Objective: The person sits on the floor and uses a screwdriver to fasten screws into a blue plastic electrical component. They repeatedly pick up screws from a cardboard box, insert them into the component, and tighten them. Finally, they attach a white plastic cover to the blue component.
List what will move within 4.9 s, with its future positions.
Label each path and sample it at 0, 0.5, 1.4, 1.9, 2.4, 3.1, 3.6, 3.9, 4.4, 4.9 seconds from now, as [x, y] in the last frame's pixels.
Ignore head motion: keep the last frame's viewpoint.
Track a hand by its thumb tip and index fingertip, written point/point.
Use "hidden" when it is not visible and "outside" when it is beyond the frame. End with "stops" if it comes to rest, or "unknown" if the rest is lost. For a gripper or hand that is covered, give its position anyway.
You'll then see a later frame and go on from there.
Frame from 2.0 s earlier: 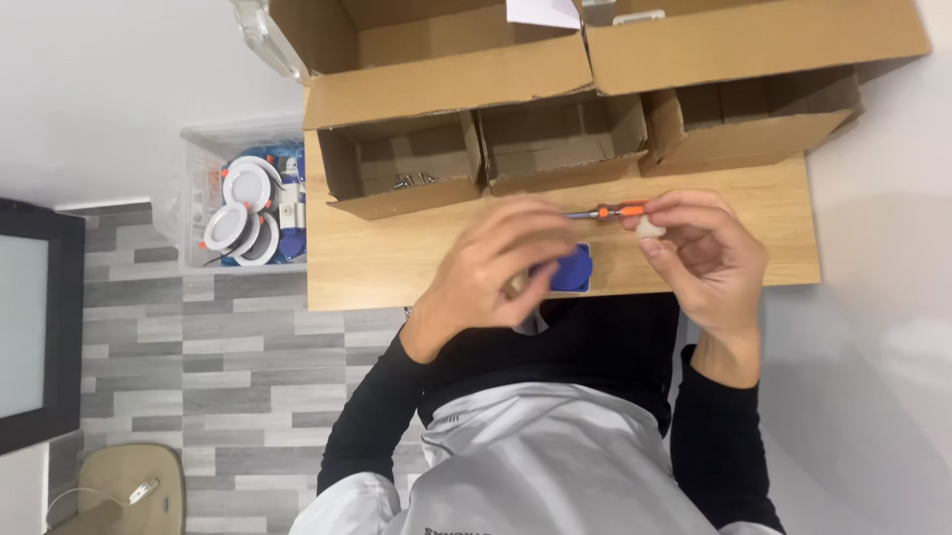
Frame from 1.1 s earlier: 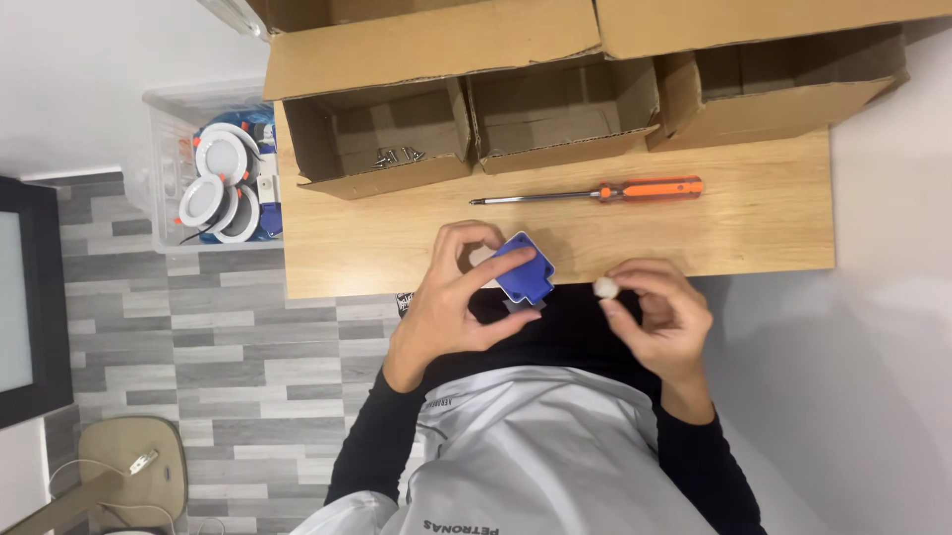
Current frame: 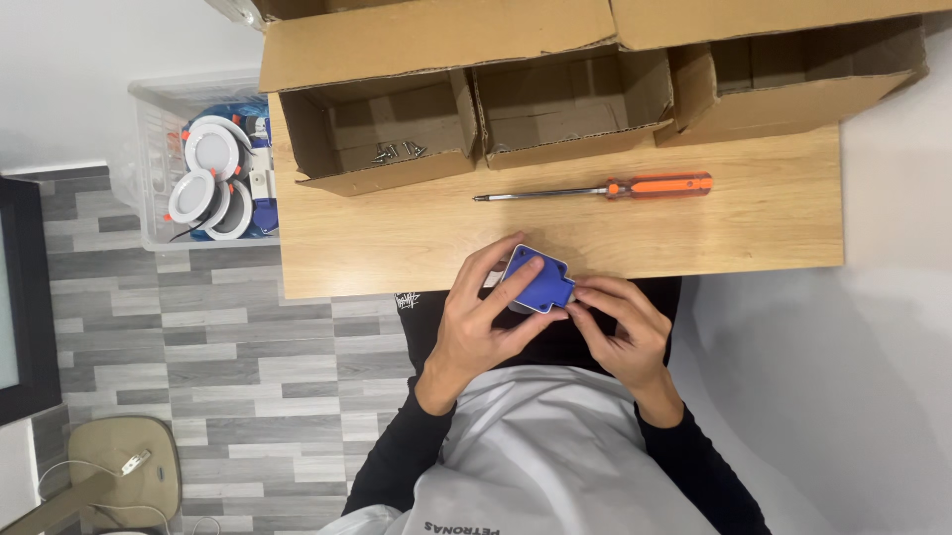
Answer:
blue and white electrical socket: [537, 281] [541, 295] [555, 296] [562, 275] [562, 258] [562, 248] [561, 238] [560, 240] [560, 242] [565, 254]
orange-handled screwdriver: [599, 190] [599, 190] [599, 190] [599, 190] [613, 207] [569, 143] [520, 158] [520, 153] [566, 108] [711, 173]
small silver screw: hidden hidden hidden hidden hidden hidden hidden hidden [391, 143] [478, 204]
left hand: [566, 307]/[543, 257] [567, 324]/[539, 286] [578, 325]/[559, 298] [586, 302]/[569, 275] [588, 292]/[561, 239] [584, 271]/[561, 219] [563, 251]/[567, 209] [562, 254]/[563, 207] [585, 290]/[548, 202] [475, 257]/[460, 214]
right hand: [570, 297]/[574, 287] [575, 302]/[582, 288] [618, 306]/[610, 267] [627, 249]/[610, 250] [663, 218]/[673, 193] [642, 180]/[637, 117] [601, 157]/[561, 143] [592, 163]/[559, 136] [669, 100]/[704, 28] [877, 156]/[812, 133]

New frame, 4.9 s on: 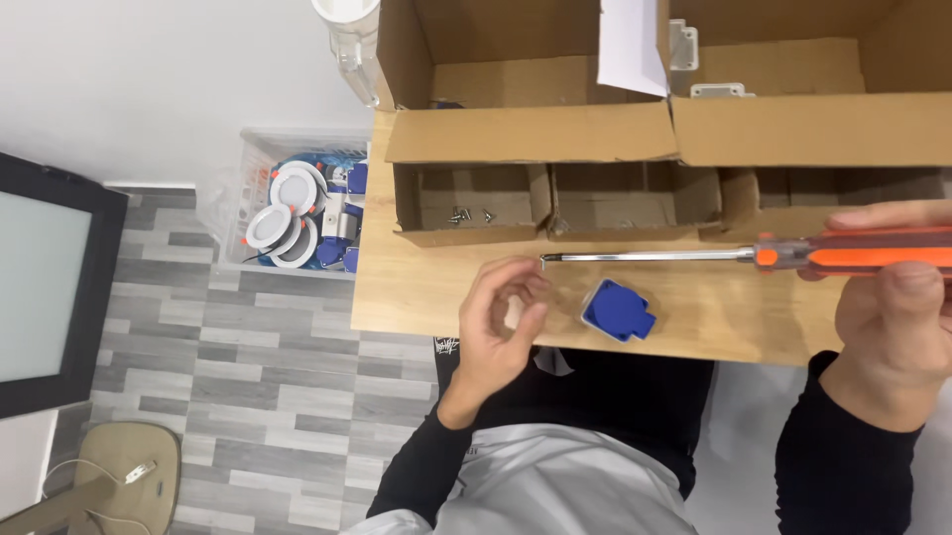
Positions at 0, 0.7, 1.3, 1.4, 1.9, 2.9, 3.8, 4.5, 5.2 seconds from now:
orange-handled screwdriver: [759, 256] [790, 342] [823, 362] [806, 365] [767, 349] [754, 320] [762, 331] [746, 355] [737, 372]
small silver screw: [544, 257] [577, 323] [664, 371] [661, 370] [661, 366] stops
left hand: [542, 301]/[534, 262] [579, 319]/[575, 308] [637, 354]/[648, 307] [624, 348]/[646, 304] [629, 351]/[637, 304] [614, 352]/[649, 317] [608, 359]/[646, 313] stops
right hand: [909, 258]/[851, 233] [925, 363]/outside [918, 363]/outside [896, 363]/outside [803, 333]/[903, 283] [704, 314]/[839, 236] [689, 338]/[845, 252] [716, 354]/[794, 278] [778, 379]/[756, 337]

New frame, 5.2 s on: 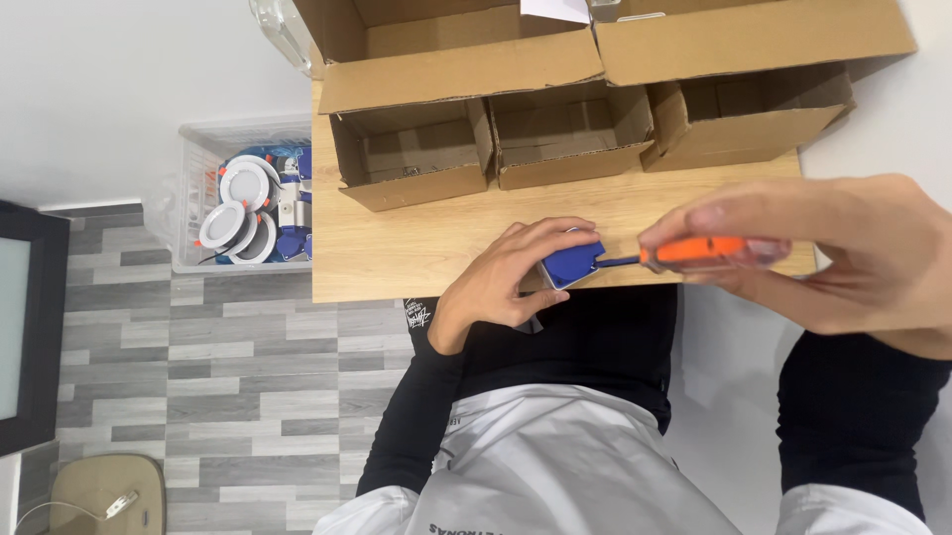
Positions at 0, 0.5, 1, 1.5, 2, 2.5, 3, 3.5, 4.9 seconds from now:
orange-handled screwdriver: [662, 257] [666, 235] [666, 252] [661, 235] [661, 232] [657, 235] [665, 227] [659, 244] [550, 163]
left hand: [564, 295]/[594, 239] [569, 297]/[594, 241] [569, 297]/[593, 241] [567, 298]/[593, 242] [571, 297]/[593, 242] [570, 297]/[594, 242] [574, 298]/[595, 241] [580, 297]/[594, 240] [584, 272]/[580, 220]
right hand: [703, 264]/[676, 223] [618, 266]/[688, 158] [698, 274]/[686, 194] [629, 257]/[679, 153] [639, 254]/[683, 160] [680, 251]/[674, 182] [631, 246]/[667, 169] [692, 252]/[669, 198] [608, 190]/[594, 141]

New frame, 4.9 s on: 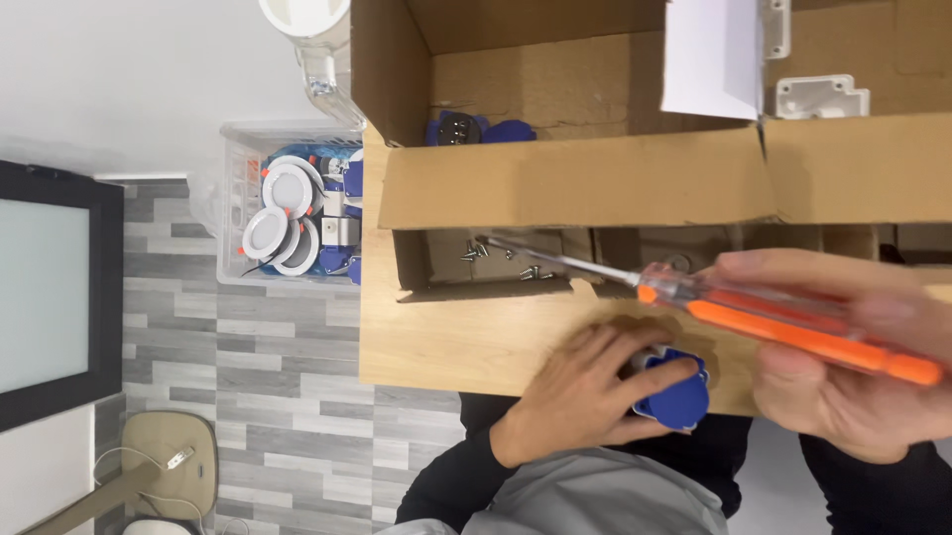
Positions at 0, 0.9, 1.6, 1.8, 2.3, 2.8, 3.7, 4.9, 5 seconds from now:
blue and white electrical socket: [672, 391] [668, 395] [680, 429] stops
orange-handled screwdriver: [662, 287] [677, 262] [884, 429] [863, 450] [849, 464] [873, 503] outside outside outside
small silver screw: hidden [480, 244] [605, 348] [604, 380] [608, 413] [635, 441] [722, 527] outside outside
left hand: [687, 422]/[692, 362] [682, 461]/[690, 373] [587, 418]/[587, 388] [619, 425]/[608, 394] [615, 424]/[615, 415] [616, 439]/[631, 448] outside outside outside
right hand: [744, 351]/[727, 271] [784, 286]/[859, 245] outside outside outside outside outside outside outside

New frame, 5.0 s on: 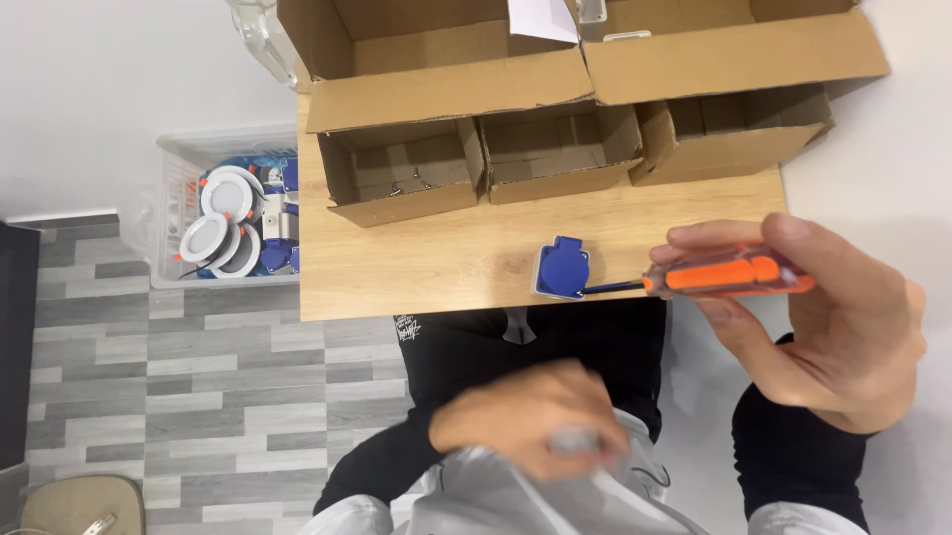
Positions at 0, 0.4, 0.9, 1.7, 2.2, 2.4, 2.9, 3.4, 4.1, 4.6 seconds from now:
small silver screw: [577, 293] [579, 292] [568, 292] [584, 292] [588, 308] [592, 322] [594, 334] [601, 348] [593, 376] [590, 371]
left hand: [602, 453]/[623, 452] [587, 308]/[589, 251] [581, 304]/[588, 255] [583, 306]/[585, 254] [587, 315]/[588, 259] [588, 316]/[587, 257] [589, 320]/[589, 260] [588, 314]/[587, 259] stops
right hand: [716, 306]/[777, 227] [652, 269]/[737, 196] [701, 300]/[712, 236] [694, 302]/[720, 229] [639, 288]/[685, 228] [643, 295]/[691, 231] [664, 303]/[698, 221] [693, 297]/[684, 240] [643, 263]/[692, 205] [658, 296]/[713, 214]

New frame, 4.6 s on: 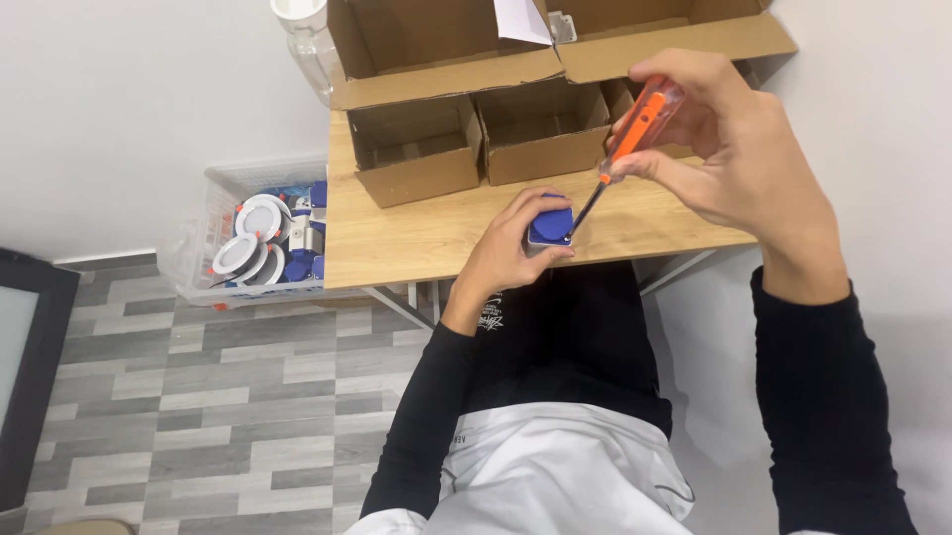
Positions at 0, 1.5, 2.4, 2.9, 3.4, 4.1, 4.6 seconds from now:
blue and white electrical socket: [549, 224] [561, 210] [570, 203] stops
orange-handled screwdriver: [614, 160] [619, 129] [656, 235] [666, 264] [640, 122] [647, 223] hidden
small silver screw: [567, 238] [589, 146] [582, 251] [581, 277] [594, 122] [582, 219] hidden
left hand: [574, 251]/[571, 206] [584, 226]/[572, 187] [589, 208]/[568, 189] [591, 212]/[570, 191] [595, 215]/[581, 184] [569, 218]/[581, 185] [574, 219]/[583, 184]
right hand: [614, 169]/[636, 74] [640, 135]/[609, 111] unknown

